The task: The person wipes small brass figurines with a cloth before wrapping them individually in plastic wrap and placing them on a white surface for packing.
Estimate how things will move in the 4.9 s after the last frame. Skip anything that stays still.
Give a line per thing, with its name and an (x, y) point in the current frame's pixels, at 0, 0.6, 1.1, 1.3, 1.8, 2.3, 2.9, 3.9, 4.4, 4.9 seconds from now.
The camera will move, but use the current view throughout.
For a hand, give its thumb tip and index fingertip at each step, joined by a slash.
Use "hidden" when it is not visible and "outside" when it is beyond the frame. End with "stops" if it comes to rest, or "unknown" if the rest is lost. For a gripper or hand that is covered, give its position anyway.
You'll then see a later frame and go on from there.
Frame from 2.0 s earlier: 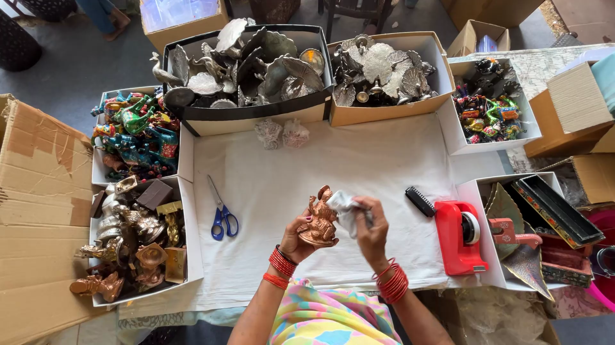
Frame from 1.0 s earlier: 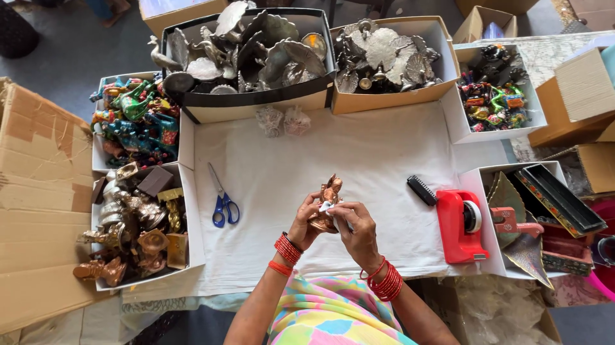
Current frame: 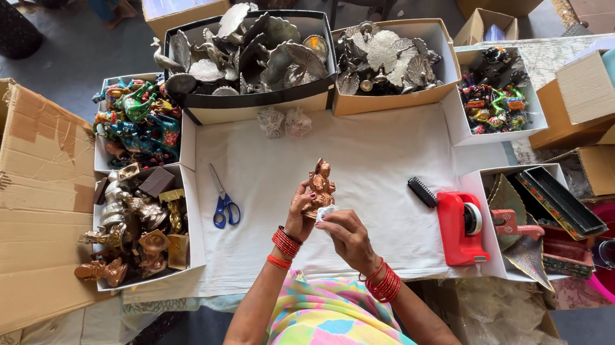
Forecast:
copper-coloured seated figurine: (320, 189) (323, 195) (319, 201) (319, 193) (316, 203) (315, 203) (318, 201) (315, 220) (318, 219) (321, 216)
pale blue wiping cloth: (326, 213) (322, 198) (338, 203) (325, 206) (342, 228) (336, 211) (338, 205) (333, 210) (341, 221) (345, 220)
left hand: (312, 194)/(317, 179) (303, 196)/(326, 191) (307, 201)/(323, 191) (306, 199)/(318, 199) (307, 207)/(318, 200) (313, 201)/(321, 193) (316, 201)/(321, 193) (314, 214)/(317, 203) (313, 214)/(324, 197) (319, 211)/(325, 196)
right hand: (326, 227)/(320, 224) (331, 209)/(329, 201) (340, 215)/(341, 203) (332, 222)/(324, 217) (342, 213)/(335, 206) (337, 215)/(334, 201) (340, 212)/(335, 196) (345, 210)/(338, 204) (345, 215)/(339, 210) (347, 214)/(342, 209)

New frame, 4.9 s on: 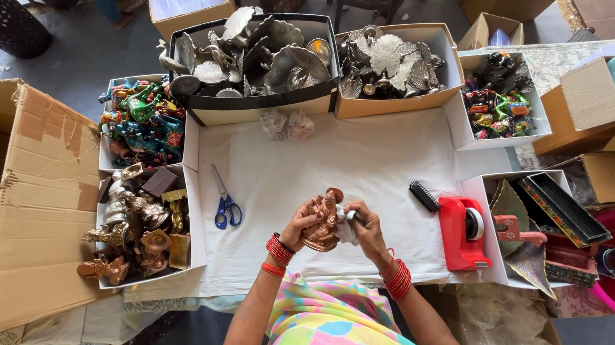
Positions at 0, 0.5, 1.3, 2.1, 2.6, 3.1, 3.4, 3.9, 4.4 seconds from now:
copper-coloured seated figurine: (322, 220) (319, 191) (324, 182) (312, 188) stops
pale blue wiping cloth: (346, 224) (400, 205) (402, 226) stops
small clear plastic wrap piece: hidden hidden hidden hidden hidden hidden (475, 291) (359, 212) (346, 222)
left hand: (320, 215)/(326, 200) (316, 192)/(314, 185) (317, 189)/(312, 178) (291, 218)/(293, 214) (289, 219)/(291, 215) (292, 217)/(293, 213) (317, 212)/(316, 207) (339, 226)/(341, 220) (315, 215)/(318, 215)
right hand: (348, 218)/(343, 214) (399, 216)/(398, 200) (383, 248)/(397, 227) unknown

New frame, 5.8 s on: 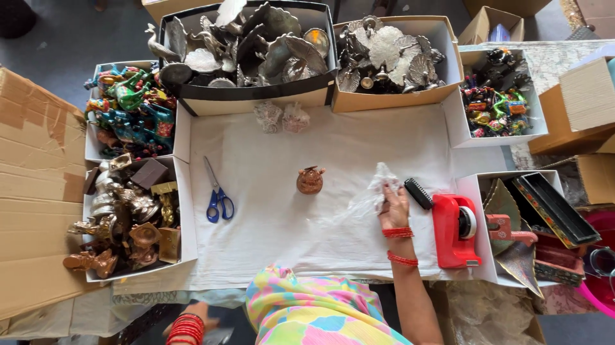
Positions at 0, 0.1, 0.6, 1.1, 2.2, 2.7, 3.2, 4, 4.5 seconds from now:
small clear plastic wrap piece: (359, 203) (344, 202) (341, 192) (339, 187) (348, 174) (346, 175) (349, 173) (339, 184) (345, 196)
left hand: (217, 312)/(207, 299) (239, 281)/(231, 264) (344, 209)/(328, 190) (339, 188)/(330, 188) (334, 175)/(326, 172) (341, 168)/(330, 169) (335, 191)/(346, 172) (334, 193)/(340, 169) (339, 190)/(342, 177)
right hand: (386, 186)/(391, 179) (372, 188)/(376, 179) (358, 192)/(359, 187) (356, 190)/(367, 175) (363, 179)/(380, 163) (351, 195)/(360, 178) (353, 197)/(361, 176) (351, 195)/(355, 179) (369, 201)/(361, 176)

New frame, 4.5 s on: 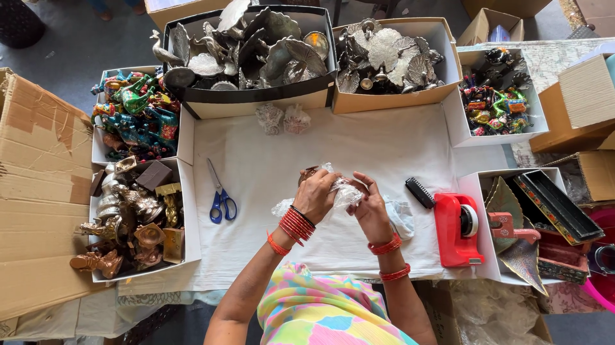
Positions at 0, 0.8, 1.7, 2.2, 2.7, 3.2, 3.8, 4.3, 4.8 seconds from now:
small clear plastic wrap piece: (342, 194) (344, 192) (338, 196) (314, 198) (319, 206) (323, 233) (316, 230) (323, 226) (330, 220)
left hand: (336, 188)/(339, 175) (335, 186)/(341, 176) (336, 185)/(334, 184) (317, 161)/(309, 163) (288, 193)/(285, 193) (314, 236)/(303, 226) (310, 227)/(319, 200) (305, 230)/(297, 221) (308, 225)/(295, 222)
right hand: (366, 197)/(358, 174) (345, 207)/(356, 185) (340, 208)/(340, 203) (336, 223)/(332, 218) (345, 214)/(346, 211) (352, 236)/(347, 227) (333, 217)/(340, 196) (342, 210)/(345, 206) (357, 204)/(361, 204)

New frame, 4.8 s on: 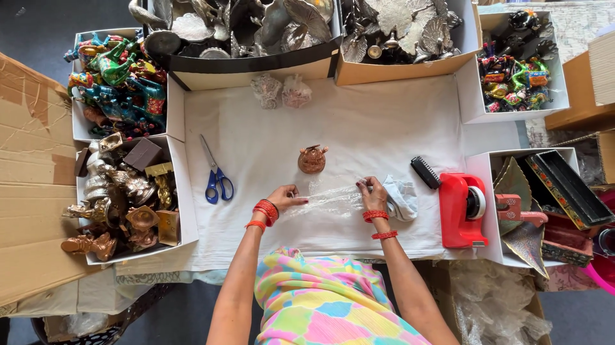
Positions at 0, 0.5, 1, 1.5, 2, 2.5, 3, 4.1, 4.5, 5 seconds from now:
small clear plastic wrap piece: (330, 199) (331, 197) outside hidden hidden hidden hidden hidden hidden hidden
large clear plastic wrap sheet: hidden hidden hidden hidden hidden (486, 290) (375, 223) (285, 203) (263, 194) (263, 194)
left hand: (306, 204)/(293, 200) (320, 205)/(321, 202) (326, 214)/(328, 211) (314, 213)/(316, 211) (300, 210)/(303, 208) (302, 208)/(305, 206) (328, 202)/(331, 184) (281, 172)/(276, 177) (297, 188)/(297, 171) (318, 210)/(325, 189)
right hand: (358, 181)/(363, 181) (349, 197)/(348, 190) outside (487, 315)/(493, 328) (491, 273)/(491, 278) (491, 295)/(492, 294) (456, 204)/(464, 205) (362, 209)/(360, 204) (361, 189)/(344, 183) (316, 154)/(320, 142)

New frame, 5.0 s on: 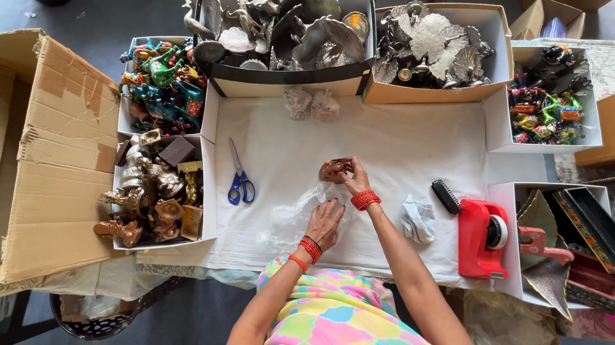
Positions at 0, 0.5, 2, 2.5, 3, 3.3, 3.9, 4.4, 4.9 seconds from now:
copper-coloured seated figurine: (336, 170) (364, 173) (343, 203) (339, 207) (337, 204) (336, 204) (345, 196) stops
large clear plastic wrap sheet: (300, 216) (300, 216) (300, 216) (300, 216) (348, 177) (339, 189) (346, 188) (355, 185) (379, 176)
left hand: (334, 227)/(344, 207) (348, 225)/(361, 197) (333, 218)/(330, 193) (346, 219)/(336, 196) (344, 214)/(333, 198) (327, 198)/(339, 191) (300, 182)/(298, 179) (333, 178)/(322, 165) (333, 191)/(334, 183)
right hand: (337, 172)/(342, 160) (381, 171)/(369, 162) (344, 209)/(353, 201) (371, 203)/(396, 195) (380, 205)/(375, 186) (326, 228)/(315, 215) (328, 222)/(325, 202) (323, 224)/(321, 204) (426, 214)/(418, 202)

